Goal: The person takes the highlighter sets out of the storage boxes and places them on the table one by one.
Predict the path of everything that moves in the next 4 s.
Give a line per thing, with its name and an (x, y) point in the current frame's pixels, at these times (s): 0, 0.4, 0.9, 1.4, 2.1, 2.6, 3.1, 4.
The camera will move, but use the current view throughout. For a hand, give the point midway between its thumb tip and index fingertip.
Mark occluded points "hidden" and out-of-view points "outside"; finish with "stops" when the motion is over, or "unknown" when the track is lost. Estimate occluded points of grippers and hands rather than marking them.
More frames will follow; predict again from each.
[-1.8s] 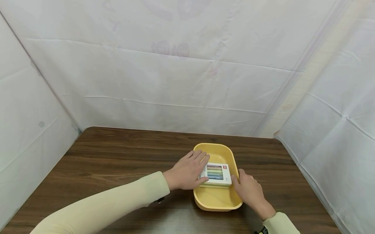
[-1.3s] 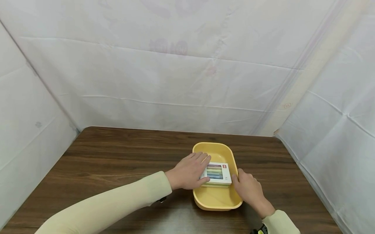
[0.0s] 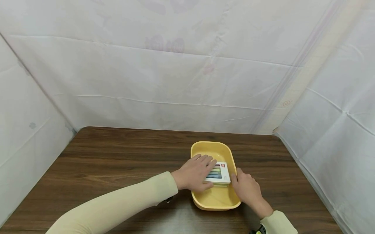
left hand: (211, 173) (212, 174) (215, 175) (218, 176) stops

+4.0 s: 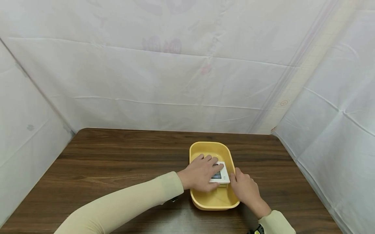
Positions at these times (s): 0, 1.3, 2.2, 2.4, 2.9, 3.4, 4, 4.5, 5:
white highlighter set box: (212, 172) (210, 172) (207, 171) (207, 171) (205, 170) (203, 170) (201, 169) stops
left hand: (217, 176) (214, 176) (211, 176) (211, 175) (208, 174) (207, 174) (205, 173) stops

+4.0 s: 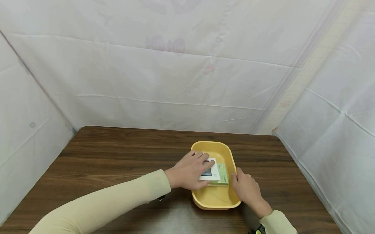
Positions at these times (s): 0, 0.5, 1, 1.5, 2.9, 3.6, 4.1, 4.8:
white highlighter set box: (203, 169) (202, 168) (200, 168) (198, 168) (194, 168) (192, 167) (189, 166) (186, 166)
left hand: (207, 173) (206, 173) (204, 172) (202, 172) (199, 171) (196, 170) (194, 169) (191, 168)

